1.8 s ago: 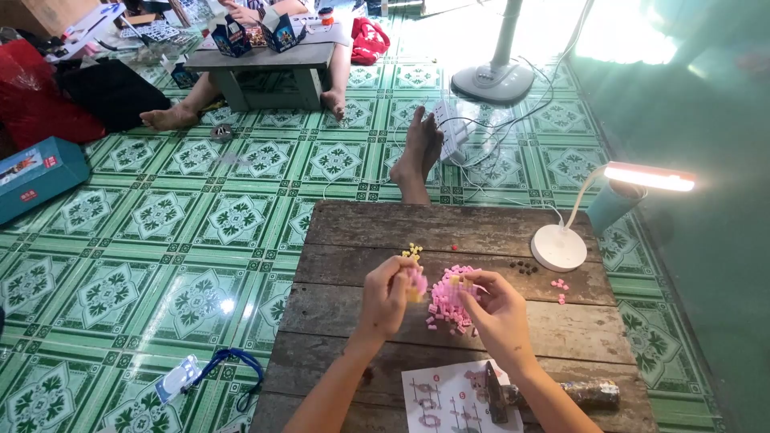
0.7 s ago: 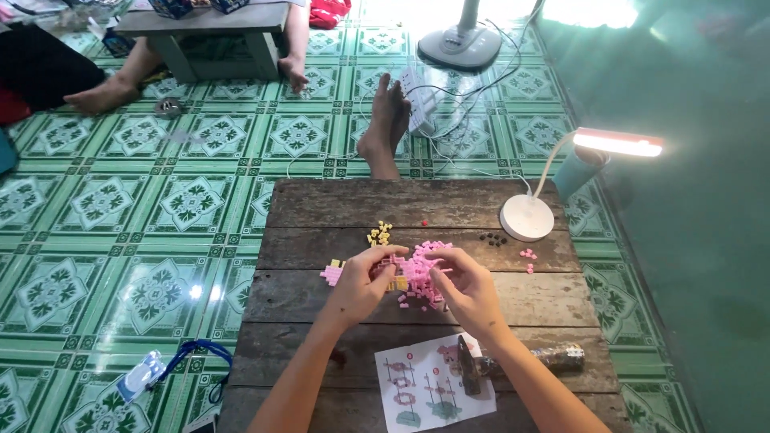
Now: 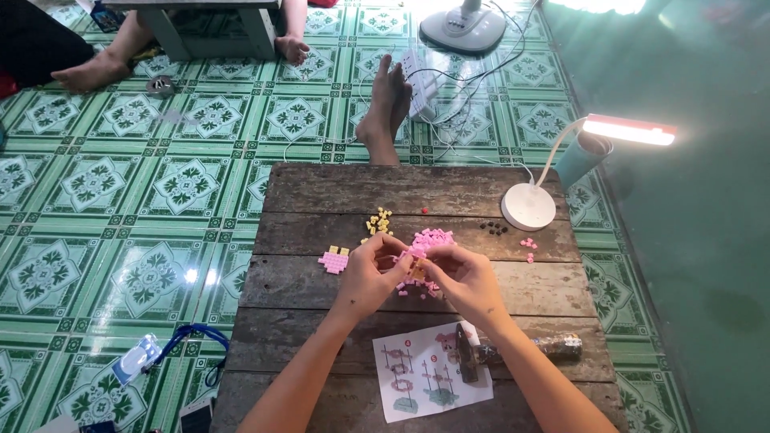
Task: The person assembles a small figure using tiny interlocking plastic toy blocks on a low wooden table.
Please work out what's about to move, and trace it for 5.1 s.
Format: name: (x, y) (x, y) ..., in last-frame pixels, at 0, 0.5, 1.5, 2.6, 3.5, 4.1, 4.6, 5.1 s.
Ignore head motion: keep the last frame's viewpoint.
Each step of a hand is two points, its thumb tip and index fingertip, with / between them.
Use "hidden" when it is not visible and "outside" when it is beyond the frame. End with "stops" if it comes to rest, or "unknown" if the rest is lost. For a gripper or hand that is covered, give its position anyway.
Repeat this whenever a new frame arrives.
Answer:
pink ring-shaped block assembly: (413, 257) (413, 256) (414, 256) (412, 254) (403, 264) (411, 252) (415, 252) (398, 233)
left hand: (412, 258)/(408, 252) (416, 258)/(414, 249) (417, 270)/(419, 253) (418, 261)/(417, 246) (409, 262)/(414, 252) (420, 264)/(422, 247) (419, 266)/(416, 242) (403, 250)/(406, 236)
right hand: (422, 263)/(419, 252) (417, 268)/(421, 256) (420, 266)/(427, 258) (420, 268)/(421, 257) (415, 276)/(413, 265) (420, 267)/(419, 257) (426, 263)/(423, 254) (390, 346)/(392, 339)

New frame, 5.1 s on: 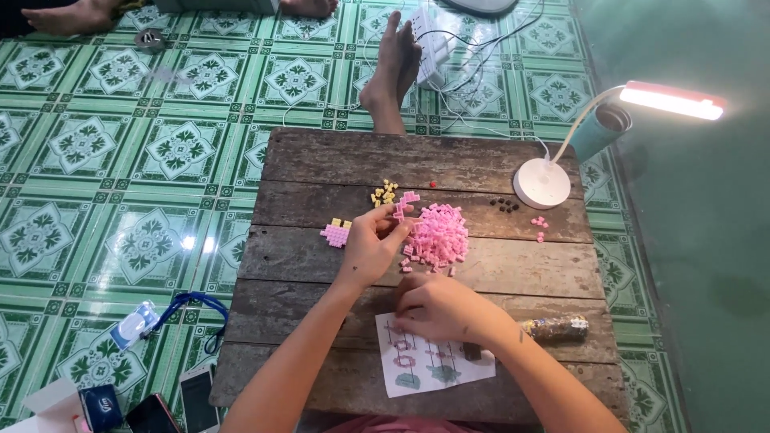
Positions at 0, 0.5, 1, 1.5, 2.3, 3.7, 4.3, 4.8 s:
pink ring-shaped block assembly: (404, 208) (420, 227) (413, 219) (430, 229) (433, 228) (435, 226) (435, 230) (429, 234)
left hand: (410, 226)/(413, 211) (426, 239)/(426, 220) (417, 231)/(410, 212) (423, 240)/(429, 222) (422, 231)/(428, 221) (425, 234)/(433, 216) (429, 233)/(432, 220) (423, 238)/(430, 226)
right hand: (393, 324)/(396, 316) (437, 249)/(441, 255) (424, 258)/(431, 265) (438, 237)/(441, 235) (437, 235)/(442, 237) (438, 236)/(449, 245) (439, 235)/(445, 248) (427, 247)/(430, 256)

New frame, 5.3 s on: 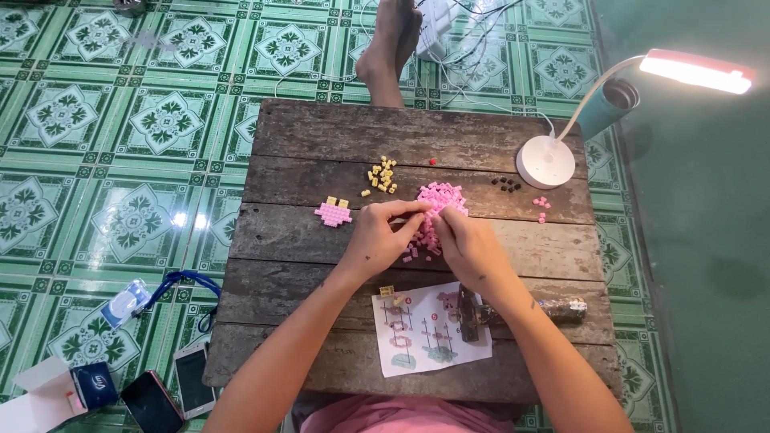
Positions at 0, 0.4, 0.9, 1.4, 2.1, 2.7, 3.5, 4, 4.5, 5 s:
tiny yellow block piece: (399, 300) (399, 300) hidden hidden hidden hidden hidden hidden (435, 229) (433, 218)
left hand: (421, 216)/(431, 203) (420, 216)/(425, 203) (419, 212)/(424, 202) (417, 218)/(425, 209) (429, 217)/(432, 205) (429, 224)/(433, 212) (408, 210)/(415, 206) (403, 205)/(407, 204) (415, 213)/(422, 212) (427, 223)/(435, 212)
right hand: (436, 222)/(442, 233) (436, 219)/(448, 229) (419, 234)/(427, 244) (423, 236)/(425, 233) (434, 214)/(434, 204) (440, 220)/(435, 210) (401, 305)/(402, 292) (424, 263)/(423, 250) (438, 230)/(434, 223) (440, 227)/(436, 217)

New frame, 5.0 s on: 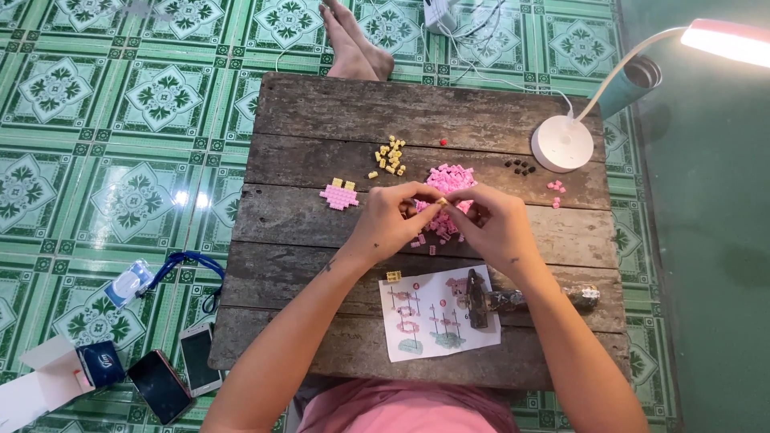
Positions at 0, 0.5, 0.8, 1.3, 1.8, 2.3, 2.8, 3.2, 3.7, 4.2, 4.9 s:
small yellow block cluster: (393, 275) (393, 275) (393, 275) (393, 275) (393, 275) (393, 275) (393, 275) (393, 275) (393, 275) (393, 275) (427, 185)
tiny yellow block piece: (442, 201) (442, 196) (448, 193) (456, 188) (444, 197) (444, 202) (442, 201) hidden hidden hidden hidden
left hand: (435, 206)/(444, 195) (434, 202)/(440, 195) (451, 216)/(456, 212) (388, 171)/(387, 159) (438, 201)/(446, 192) (438, 207)/(439, 201) (436, 202)/(440, 196) (396, 168)/(395, 168) (389, 186)/(384, 170) (384, 167)/(384, 167) (419, 195)/(425, 171)
right hand: (449, 211)/(445, 200) (448, 201)/(449, 194) (467, 183)/(467, 181) (463, 191)/(459, 185) (448, 201)/(448, 190) (450, 206)/(447, 199) (448, 202)/(445, 197) (413, 192)/(411, 188) (404, 165)/(405, 160) (412, 204)/(416, 197) (443, 185)/(427, 177)

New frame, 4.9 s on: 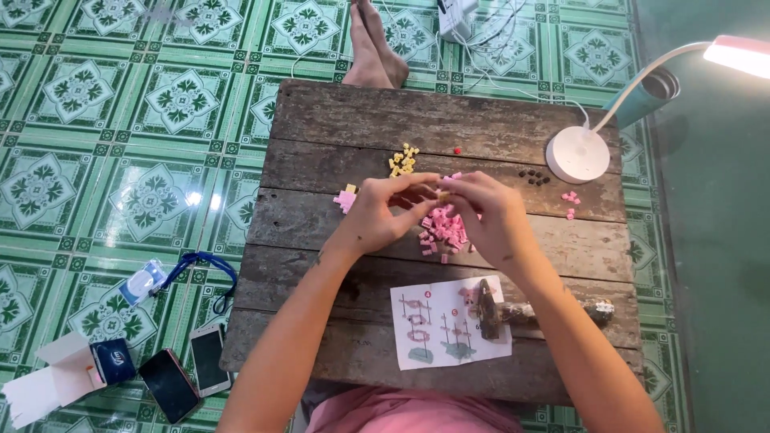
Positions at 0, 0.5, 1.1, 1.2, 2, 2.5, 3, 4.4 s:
small yellow block cluster: (442, 194) (431, 187) (416, 171) (414, 169) (407, 168) (400, 163) hidden (454, 222)
left hand: (433, 204)/(440, 180) (425, 189)/(429, 181) (412, 178)/(415, 165) (410, 175)/(412, 162) (407, 168)/(412, 167) (395, 168)/(396, 162) (428, 218)/(432, 214) (448, 221)/(459, 216)
right hand: (457, 193)/(441, 186) (440, 191)/(439, 181) (424, 174)/(425, 163) (423, 170)/(422, 161) (416, 224)/(424, 230) (414, 184)/(414, 174) (440, 224)/(448, 231) (460, 230)/(471, 243)

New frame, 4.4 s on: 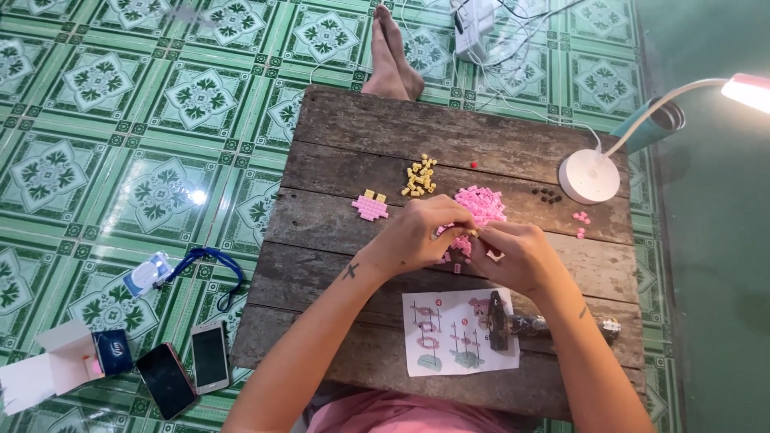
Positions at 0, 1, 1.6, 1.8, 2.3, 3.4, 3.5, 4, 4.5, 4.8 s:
small yellow block cluster: (472, 232) (476, 231) (473, 241) (476, 228) (473, 238) (474, 251) (474, 251) (480, 231) (474, 223) (475, 223)
left hand: (466, 231)/(477, 227) (471, 234)/(477, 229) (469, 240)/(477, 233) (474, 233)/(481, 225) (473, 244)/(476, 235) (476, 257)/(477, 244) (476, 255)/(477, 246) (475, 233)/(475, 224) (472, 235)/(473, 222) (470, 223)/(471, 214)
right hand: (475, 241)/(486, 254) (481, 240)/(489, 250) (478, 249)/(488, 260) (483, 238)/(489, 248) (479, 242)/(487, 255) (478, 254)/(491, 269) (479, 254)/(491, 269) (485, 236)/(474, 230) (481, 224)/(470, 216) (470, 223)/(470, 214)

